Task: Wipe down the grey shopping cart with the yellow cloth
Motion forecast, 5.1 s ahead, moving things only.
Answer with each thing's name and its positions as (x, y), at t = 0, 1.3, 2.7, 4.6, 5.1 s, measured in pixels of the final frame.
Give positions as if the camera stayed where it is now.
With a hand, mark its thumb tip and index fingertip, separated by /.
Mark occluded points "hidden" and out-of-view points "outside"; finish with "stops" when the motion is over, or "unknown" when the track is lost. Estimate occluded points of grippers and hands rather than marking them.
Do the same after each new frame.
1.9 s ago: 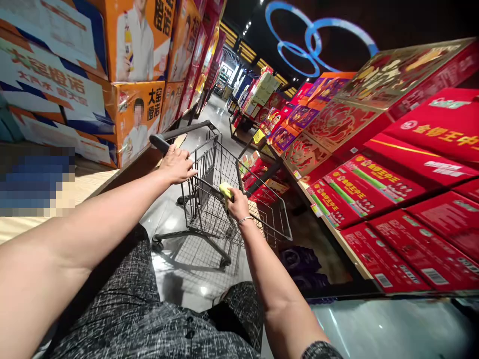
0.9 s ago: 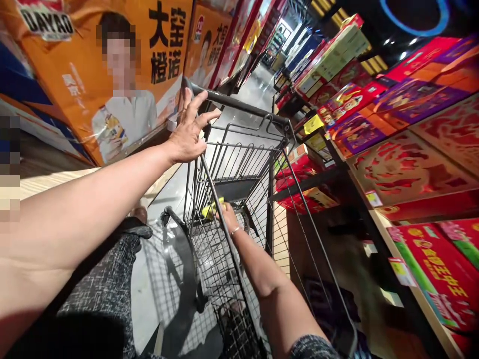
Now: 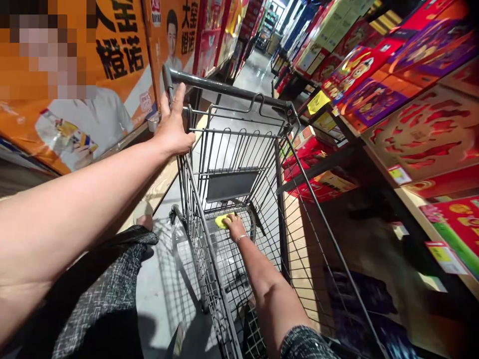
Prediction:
yellow cloth: (224, 220) (289, 148) (207, 233) (210, 229) (248, 244)
left hand: (204, 133)/(188, 103) (212, 146)/(228, 108) (231, 153)/(226, 145) (225, 171)/(235, 166) (226, 173)/(233, 170)
right hand: (229, 224)/(220, 222) (285, 156)/(281, 149) (214, 244)/(206, 233) (210, 236)/(215, 209) (251, 259)/(241, 250)

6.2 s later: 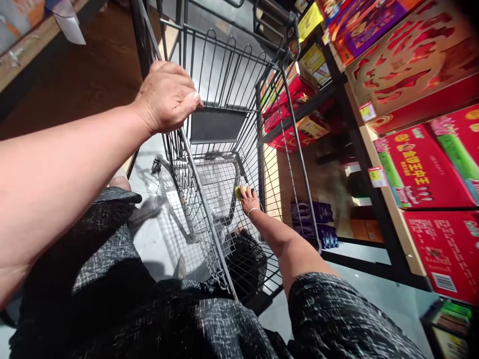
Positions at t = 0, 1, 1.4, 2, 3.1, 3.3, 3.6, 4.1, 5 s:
grey wire shopping cart: (228, 165) (223, 162) (222, 162) (220, 161) (228, 167) (228, 168) (228, 167) (231, 165) (240, 180)
yellow cloth: (241, 191) (212, 197) (194, 201) (261, 180) (208, 216) (210, 249) (227, 252) (258, 258) (226, 230)
left hand: (197, 94)/(200, 108) (198, 95)/(202, 108) (197, 110)/(206, 106) (194, 144)/(211, 131) (197, 131)/(204, 132) (198, 130)/(210, 127) (204, 136)/(213, 125) (205, 132)/(206, 126) (221, 151)/(213, 145)

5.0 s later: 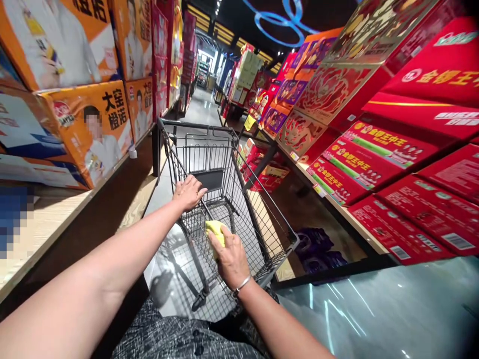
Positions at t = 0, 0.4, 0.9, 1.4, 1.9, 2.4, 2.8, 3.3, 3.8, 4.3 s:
grey wire shopping cart: (221, 204) (234, 193) (243, 197) (244, 202) (238, 210) (237, 216) (240, 207) (239, 202) (245, 203) (246, 200)
yellow cloth: (216, 233) (249, 226) (285, 222) (283, 214) (218, 202) (168, 214) (167, 206) (213, 213) (193, 197) (234, 204)
left hand: (206, 189)/(202, 188) (231, 192)/(222, 192) (256, 218)/(252, 207) (197, 183)/(192, 176) (177, 190)/(178, 192) (146, 199)/(172, 190) (132, 204)/(174, 194) (175, 210)/(181, 196) (175, 208)/(189, 181) (186, 206)/(197, 184)
right hand: (223, 248)/(209, 232) (254, 239)/(247, 224) (293, 234)/(286, 218) (292, 225)/(285, 211) (229, 214)/(220, 198) (180, 223)/(165, 219) (171, 222)/(156, 219) (214, 224)/(207, 222) (196, 213)/(185, 208) (236, 214)/(229, 204)

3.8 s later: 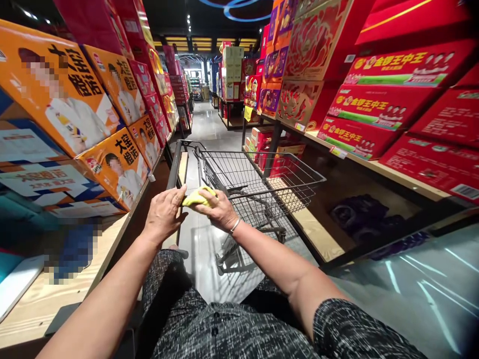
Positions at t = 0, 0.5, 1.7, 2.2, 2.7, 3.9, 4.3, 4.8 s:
grey wire shopping cart: (243, 189) (244, 187) (228, 191) (215, 193) hidden (216, 193) (214, 195) (208, 194)
yellow cloth: (198, 197) (238, 194) (190, 202) (227, 239) (192, 207) (219, 201) (276, 199) (221, 215)
left hand: (184, 210)/(186, 185) (193, 206)/(195, 186) (169, 195)/(162, 201) (150, 199)/(145, 207) unknown
right hand: (203, 210)/(193, 207) (243, 203)/(233, 196) (198, 214)/(187, 209) (225, 250)/(220, 250) (194, 224)/(185, 221) (228, 211)/(216, 202) (276, 214)/(274, 198) (222, 230)/(218, 226)

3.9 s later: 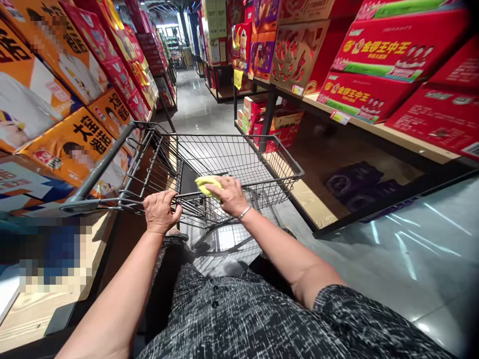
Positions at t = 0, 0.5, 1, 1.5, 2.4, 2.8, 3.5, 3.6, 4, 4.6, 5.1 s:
grey wire shopping cart: (206, 177) (204, 180) (197, 179) (196, 179) (198, 178) (198, 177) (202, 169) (203, 170) (202, 169) (199, 169) (203, 170)
yellow cloth: (210, 185) (271, 177) (214, 199) (236, 217) (253, 213) (263, 174) (292, 171) (282, 176) (267, 203) (272, 171) (286, 170)
left hand: (179, 203)/(177, 194) (181, 204)/(178, 189) (182, 206)/(180, 193) (184, 205)/(179, 195) (186, 205)/(178, 193) (212, 204)/(212, 186) (242, 198)/(241, 185) (243, 196)/(241, 187) (244, 195)/(238, 187) (245, 195)/(238, 187) (253, 191)/(247, 184)
right hand: (220, 195)/(207, 187) (271, 193)/(269, 176) (217, 213)/(213, 210) (240, 223)/(234, 221) (257, 221)/(248, 219) (268, 187)/(261, 175) (290, 185)/(289, 174) (283, 188)/(280, 179) (271, 214)/(264, 207) (276, 179)/(271, 168) (290, 177)/(289, 170)

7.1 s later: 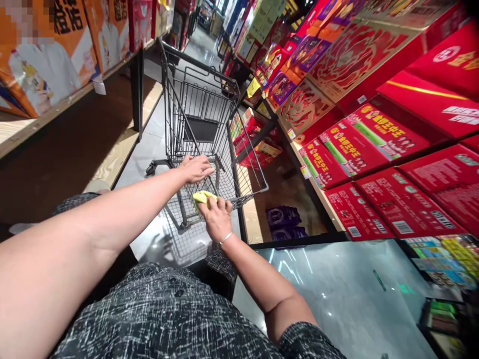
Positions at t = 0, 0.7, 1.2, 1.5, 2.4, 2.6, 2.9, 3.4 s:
grey wire shopping cart: (208, 150) (207, 159) (207, 161) (208, 163) stops
yellow cloth: (204, 197) (177, 195) (165, 220) (173, 195) (167, 215) (173, 208) (183, 197) (186, 228)
left hand: (215, 171)/(210, 174) (200, 173)/(197, 173) (187, 171)/(189, 164) (183, 177)/(181, 174) (181, 182)/(184, 183) (175, 202)/(181, 185) (179, 188)/(178, 182) (179, 190)/(177, 182)
right hand: (205, 210)/(199, 204) (170, 213)/(163, 207) (170, 236)/(163, 232) (182, 209)/(168, 204) (165, 227)/(161, 227) unknown

